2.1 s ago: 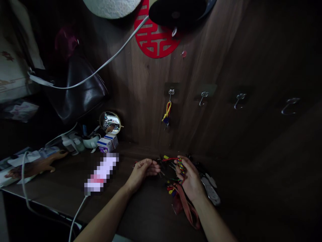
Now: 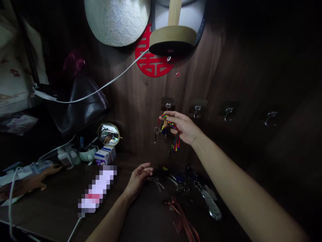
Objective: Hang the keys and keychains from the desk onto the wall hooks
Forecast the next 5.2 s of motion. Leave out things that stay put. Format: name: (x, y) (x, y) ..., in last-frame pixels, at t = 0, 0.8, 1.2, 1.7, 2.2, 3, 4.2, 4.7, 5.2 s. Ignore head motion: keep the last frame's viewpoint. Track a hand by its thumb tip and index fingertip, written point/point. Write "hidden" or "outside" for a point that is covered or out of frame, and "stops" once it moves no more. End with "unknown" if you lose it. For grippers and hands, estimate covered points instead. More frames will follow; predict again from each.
keys on a red cord: hidden hidden hidden (138, 179) (138, 179) (152, 174) (159, 178) (158, 179) (161, 182)
left hand: (151, 170)/(150, 165) (150, 170)/(149, 164) (145, 167)/(144, 162) (127, 165)/(127, 162) (136, 180)/(139, 174) (150, 171)/(148, 172) (156, 173)/(154, 176) (154, 174)/(152, 168) (157, 180)/(157, 174)
right hand: (166, 118)/(165, 114) (171, 129)/(172, 126) (171, 151)/(171, 148) (177, 174)/(174, 172) (178, 179)/(175, 181) (176, 178)/(171, 177) (168, 179)/(165, 176) (169, 182)/(164, 178) (173, 184)/(168, 184)

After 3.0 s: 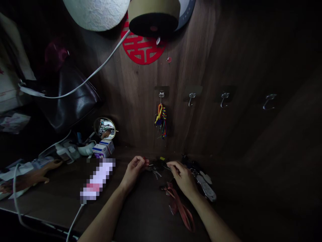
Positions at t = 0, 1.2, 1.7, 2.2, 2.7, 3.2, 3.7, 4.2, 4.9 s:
keys on a red cord: (147, 163) (154, 167) (154, 168) (157, 171) (158, 169) (160, 167) (161, 127) (161, 116) (159, 116)
left hand: (145, 161)/(143, 162) (150, 163)/(149, 166) (149, 163)/(148, 158) (152, 169)/(152, 163) (160, 165)/(157, 162) (164, 158)/(160, 161) (163, 119)/(160, 122) (166, 108)/(165, 105) (157, 136)/(158, 133)
right hand: (171, 166)/(166, 166) (163, 168)/(160, 165) (163, 170)/(160, 167) (167, 172)/(163, 172) (176, 171)/(172, 170) (177, 170)/(174, 167) (178, 169)/(174, 165) (180, 170)/(176, 169) (183, 170)/(179, 169)

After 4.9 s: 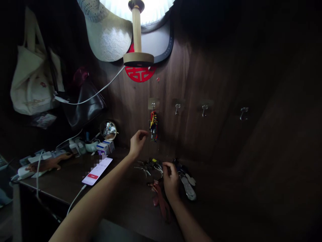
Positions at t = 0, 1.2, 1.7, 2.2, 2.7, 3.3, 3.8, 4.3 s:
reddish-brown strap lanyard: (162, 201) (156, 184) (151, 170) (155, 173) (157, 176) (159, 174) (157, 138) (152, 116)
left hand: (146, 137)/(148, 135) (147, 180)/(149, 181) (140, 167)/(140, 178) (144, 172)/(142, 183) (146, 177)/(149, 172) (153, 181)/(155, 183) (143, 170)/(147, 173) (144, 170)/(147, 173)
right hand: (166, 167)/(163, 166) (169, 168)/(168, 168) (159, 171)/(157, 168) (161, 169)/(161, 174) (159, 169)/(157, 173) (166, 168)/(164, 164) (154, 129)/(152, 129) (148, 108)/(148, 110)

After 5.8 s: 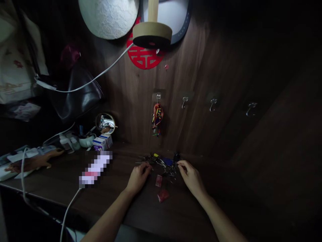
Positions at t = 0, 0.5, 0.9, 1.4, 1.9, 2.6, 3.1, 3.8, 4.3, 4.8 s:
blue key fob with ring: (168, 162) (168, 162) (168, 162) (170, 164) (168, 170) hidden hidden (165, 174) (170, 165) (171, 164)
left hand: (151, 167)/(153, 171) (153, 173)/(157, 173) (159, 167)/(163, 167) (168, 163)/(172, 161) (162, 170)/(170, 173) (172, 174)/(172, 171) (167, 170)/(171, 168) (169, 169)/(169, 171) (167, 164)/(168, 164) (171, 161)/(166, 160)
right hand: (180, 166)/(177, 165) (183, 168)/(179, 168) (184, 168)/(180, 168) (184, 168)/(181, 168) (183, 169)/(178, 168) (180, 173)/(174, 173) (182, 173)/(178, 178) (183, 171)/(179, 175) (182, 167)/(176, 165) (176, 168)/(172, 161)

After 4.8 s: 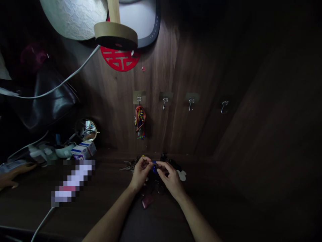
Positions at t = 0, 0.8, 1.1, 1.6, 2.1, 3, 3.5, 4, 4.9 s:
blue key fob with ring: (154, 167) (157, 166) (157, 164) (170, 164) (193, 123) (193, 116) (192, 116) (188, 119) (187, 119)
left hand: (153, 163)/(150, 163) (157, 166)/(157, 168) (156, 165)/(156, 168) (149, 161)/(150, 162) (151, 162)/(152, 165) stops
right hand: (159, 170)/(155, 164) (162, 166)/(160, 170) (159, 166)/(158, 168) (172, 157)/(171, 159) (195, 116)/(195, 117) (195, 108)/(196, 111) (195, 108)/(195, 111) (190, 116)/(191, 118) (174, 157)/(173, 157)

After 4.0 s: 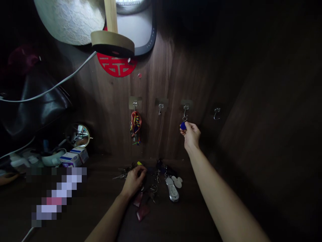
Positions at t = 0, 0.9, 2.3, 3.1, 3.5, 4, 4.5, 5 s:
blue key fob with metal clasp: hidden (150, 172) hidden (156, 177) (150, 171) stops
left hand: (145, 170)/(147, 173) (144, 171)/(147, 172) (153, 182)/(156, 174) (153, 179)/(156, 170) (150, 172)/(151, 164) (153, 175)/(154, 167) (155, 177)/(155, 169) (153, 175)/(155, 172)
right hand: (186, 122)/(186, 124) (169, 164)/(169, 164) (159, 174)/(157, 177) (157, 169)/(156, 169) (157, 174)/(158, 165) (162, 168)/(161, 165) (163, 168)/(164, 164) (163, 167)/(162, 169)

